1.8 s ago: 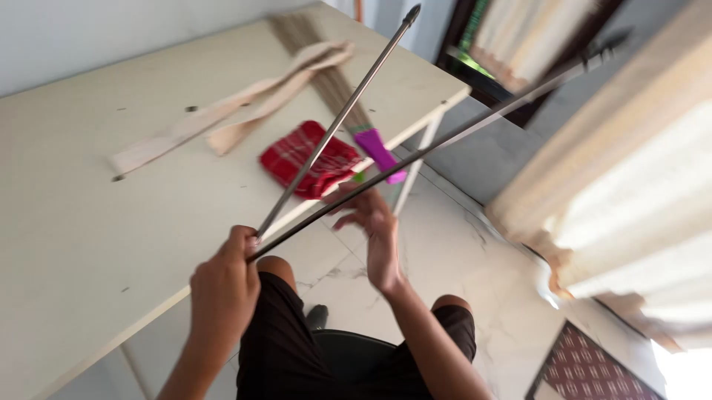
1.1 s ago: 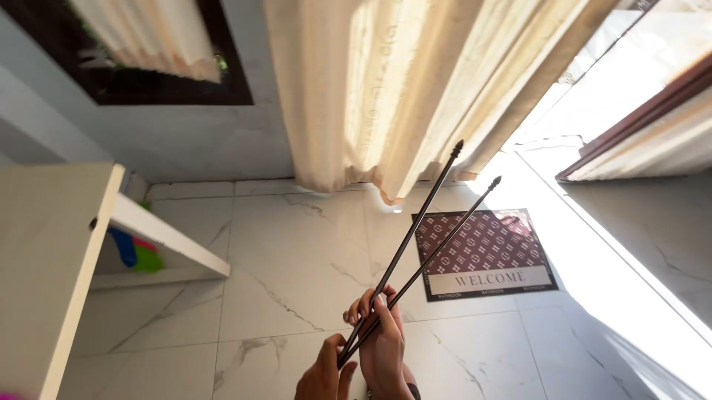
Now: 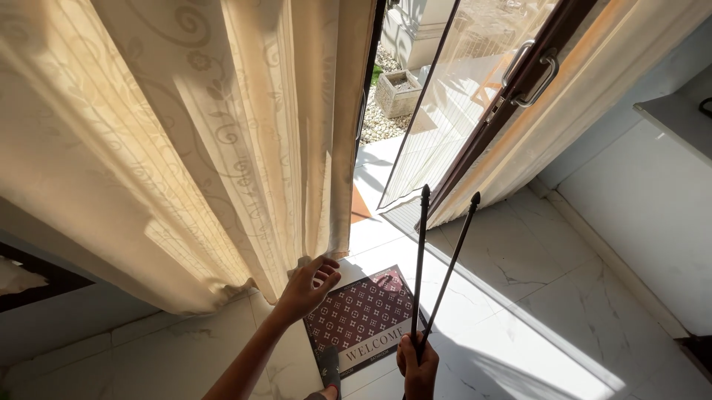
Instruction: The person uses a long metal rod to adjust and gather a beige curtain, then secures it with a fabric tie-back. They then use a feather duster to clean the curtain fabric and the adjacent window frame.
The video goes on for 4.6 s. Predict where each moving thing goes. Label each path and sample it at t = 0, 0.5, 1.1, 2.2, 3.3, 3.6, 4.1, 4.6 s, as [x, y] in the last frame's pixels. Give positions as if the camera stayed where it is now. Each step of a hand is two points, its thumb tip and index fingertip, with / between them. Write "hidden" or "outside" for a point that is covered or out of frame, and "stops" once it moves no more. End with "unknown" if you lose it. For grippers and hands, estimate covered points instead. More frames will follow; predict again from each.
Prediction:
thicker dark metal curtain rod half: [417, 289] [457, 221] [424, 187] [417, 254] [457, 245] [444, 240] [499, 320] [529, 314]
thinner dark metal curtain rod half: [443, 287] [479, 214] [441, 179] [426, 245] [460, 239] [458, 231] [489, 298] [513, 301]
large beige patterned curtain: [211, 139] [221, 127] [169, 141] [358, 166] [335, 262] [330, 292] [332, 321] [329, 328]
left hand: [339, 273]/[335, 267] [357, 167]/[339, 167] [292, 166]/[290, 172] [402, 257]/[378, 246] [477, 359]/[486, 350] [459, 375]/[455, 375] outside outside
right hand: [407, 333]/[402, 339] [446, 254]/[442, 260] [437, 231]/[438, 236] [436, 283]/[433, 277] [473, 276]/[483, 287] [476, 265]/[476, 263] [541, 299]/[538, 307] [556, 293]/[547, 295]

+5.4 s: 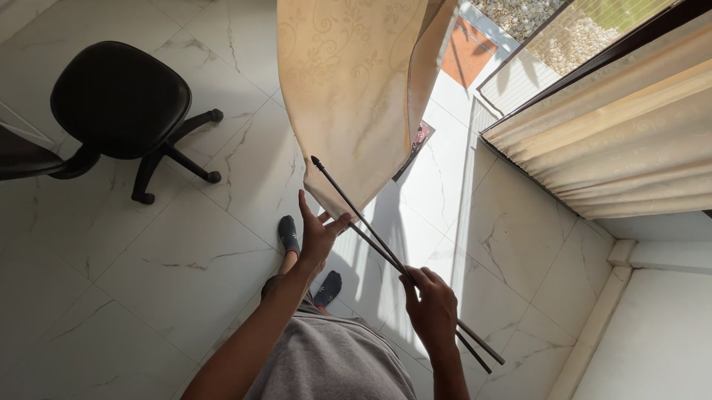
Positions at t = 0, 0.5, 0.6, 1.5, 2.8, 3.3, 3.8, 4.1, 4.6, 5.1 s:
thicker dark metal curtain rod half: [400, 272] [359, 246] [360, 247] [354, 200] [339, 181] [347, 177] [346, 175] [342, 197] [301, 174] [293, 168]
thinner dark metal curtain rod half: [398, 264] [392, 265] [391, 257] [395, 219] [390, 205] [392, 199] [387, 200] [382, 211] [527, 201] [516, 267]
large beige patterned curtain: [356, 89] [352, 92] [349, 90] [378, 91] [375, 66] [386, 61] [394, 64] [385, 71] [373, 68] [361, 72]
left hand: [349, 216]/[311, 192] [347, 218]/[340, 207] [351, 219]/[343, 207] [380, 213]/[379, 219] [368, 194]/[362, 198] [356, 172]/[355, 184] [338, 157]/[337, 166] [318, 156]/[311, 157] [297, 160]/[303, 163] [272, 153]/[280, 148]
right hand: [402, 278]/[405, 275] [398, 284]/[396, 284] [398, 285]/[395, 284] [411, 259]/[407, 262] [406, 244]/[401, 246] [410, 243]/[405, 245] [403, 243]/[398, 242] [401, 243]/[396, 241] [471, 236]/[454, 234] [519, 266]/[497, 261]

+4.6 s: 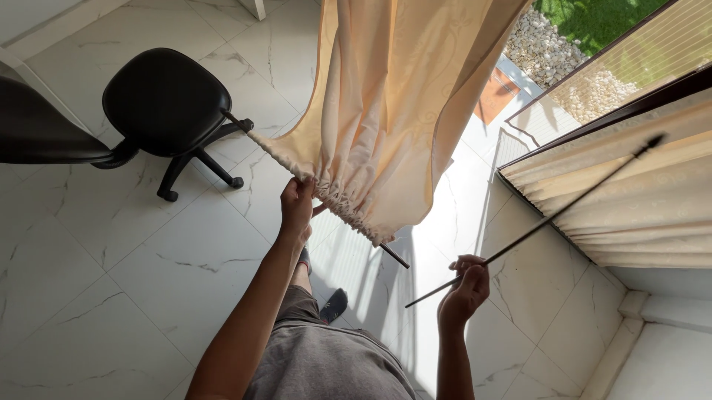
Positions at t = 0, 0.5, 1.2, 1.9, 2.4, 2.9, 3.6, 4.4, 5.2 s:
thicker dark metal curtain rod half: [315, 191] [307, 185] [306, 185] [316, 190] [318, 190] [312, 184] [319, 190] [325, 190] [330, 194]
thinner dark metal curtain rod half: [528, 233] [516, 300] [522, 311] [445, 271] [447, 269] [417, 257] [428, 261] [442, 256] [451, 253]
large beige patterned curtain: [389, 100] [379, 103] [385, 110] [379, 116] [381, 113] [403, 130] [411, 134] [418, 131] [418, 129]
left hand: [312, 178]/[317, 182] [290, 169]/[298, 166] [293, 171]/[300, 169] [309, 179]/[315, 177] [321, 186]/[326, 181] [311, 178]/[315, 172] [323, 188]/[327, 181] [333, 192]/[338, 185] [338, 193]/[345, 190]
right hand: [472, 263]/[456, 260] [519, 298]/[497, 292] [507, 299]/[487, 289] [449, 263]/[434, 259] [402, 238]/[385, 246] [472, 289]/[464, 287] [452, 266]/[441, 270] [446, 247]/[436, 253] [450, 244]/[443, 247]

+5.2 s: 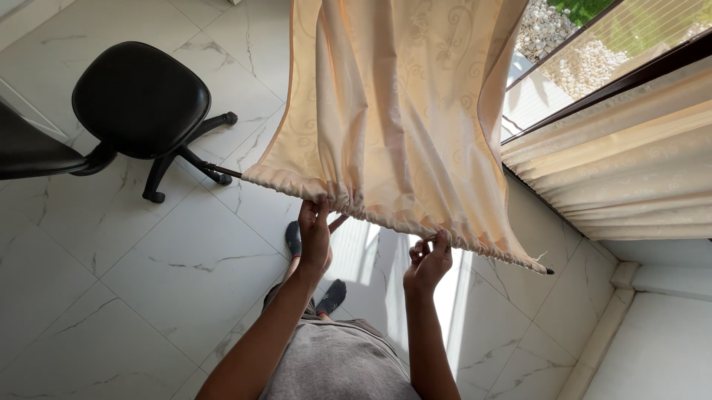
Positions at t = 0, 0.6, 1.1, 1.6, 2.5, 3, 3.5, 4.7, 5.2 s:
thicker dark metal curtain rod half: [311, 198] [326, 200] [315, 200] [310, 195] hidden hidden hidden hidden hidden
thinner dark metal curtain rod half: [445, 241] [458, 248] [454, 247] [420, 242] hidden hidden hidden hidden hidden
large beige patterned curtain: [395, 117] [403, 120] [390, 117] [393, 113] outside outside outside outside outside
left hand: [320, 196]/[327, 191] [365, 210]/[353, 206] [367, 209]/[365, 207] [349, 216]/[338, 214] [259, 86]/[263, 88] outside outside outside outside
right hand: [443, 232]/[437, 236] [442, 235]/[433, 238] [430, 232]/[420, 235] [399, 233]/[391, 235] [400, 162]/[393, 160] [476, 38]/[474, 40] outside/[507, 6] [524, 38]/[540, 45] outside

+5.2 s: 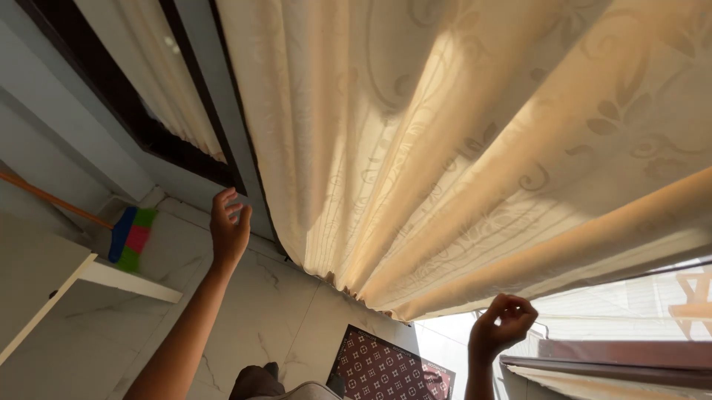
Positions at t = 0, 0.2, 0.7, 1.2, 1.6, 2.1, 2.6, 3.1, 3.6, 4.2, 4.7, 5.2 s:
small cream curtain: [150, 67] [150, 67] [150, 67] [150, 67] outside outside [99, 17] [141, 107] [132, 164] [100, 194] [51, 216] [37, 224]
thinner bronze rod half with finial: hidden hidden hidden hidden hidden hidden hidden [211, 326] [194, 326] [187, 302] [280, 299] [244, 326]
thicker bronze rod half with finial: hidden hidden hidden hidden hidden hidden [79, 195] [106, 225] [133, 255] [92, 286] [15, 315] [68, 316]
left hand: [247, 207]/[234, 189] [228, 252]/[217, 238] [73, 252]/[71, 241] [82, 179]/[79, 170] [150, 90]/[107, 64] [155, 112]/[143, 97] [106, 146]/[111, 135] [93, 220]/[105, 198] [126, 243]/[146, 236] [55, 275]/[77, 257] outside [24, 309]/[55, 283]
right hand: [500, 295]/[507, 299] [359, 289]/[361, 286] [217, 204]/[218, 200] [189, 137]/[208, 129] [178, 113]/[211, 102] [158, 148]/[157, 118] [153, 226]/[175, 195] [228, 259]/[231, 252] [229, 261]/[230, 252] [224, 311]/[227, 311] [363, 295]/[351, 292] [167, 346]/[166, 310]

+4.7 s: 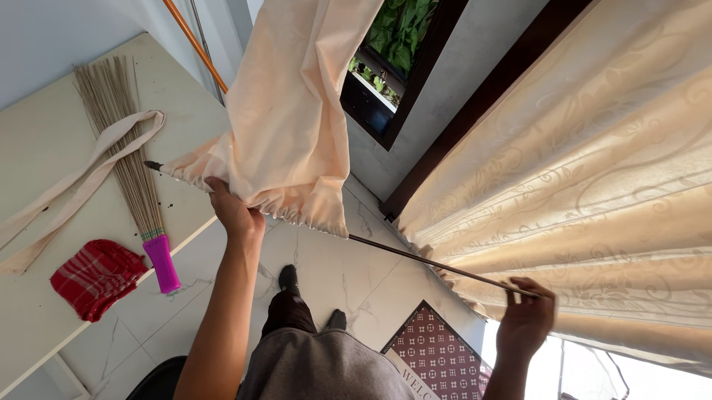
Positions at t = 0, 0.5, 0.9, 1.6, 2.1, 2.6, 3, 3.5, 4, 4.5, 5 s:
small cream curtain: [291, 122] [328, 131] [312, 134] [349, 125] [344, 131] [370, 112] [240, 26] stops
thinner bronze rod half with finial: [445, 267] [438, 281] [459, 287] [415, 281] [425, 293] [447, 298] [366, 270] [171, 214] [54, 248] [44, 305] [46, 291]
thicker bronze rod half with finial: [234, 193] [280, 212] [224, 208] [285, 230] [255, 229] [99, 244] [99, 255] [146, 215] [39, 255] [39, 307] [53, 302]
beige fabric tie-back: [83, 178] [83, 178] [83, 178] [83, 178] [83, 178] [83, 178] [83, 178] [83, 178] [83, 178] [104, 217] [84, 202]
left hand: [205, 178]/[218, 163] [262, 194]/[272, 179] [208, 198]/[221, 178] [263, 216]/[243, 205] [193, 201]/[201, 201] outside outside [88, 231]/[96, 217] outside outside outside
right hand: [544, 297]/[529, 289] [361, 270]/[371, 239] [402, 265]/[401, 259] [355, 262]/[355, 254] [366, 269]/[370, 260] [400, 254]/[402, 248] [313, 228]/[318, 222] [93, 227]/[87, 219] [42, 262]/[26, 246] [51, 229]/[36, 221] [58, 130]/[59, 127]

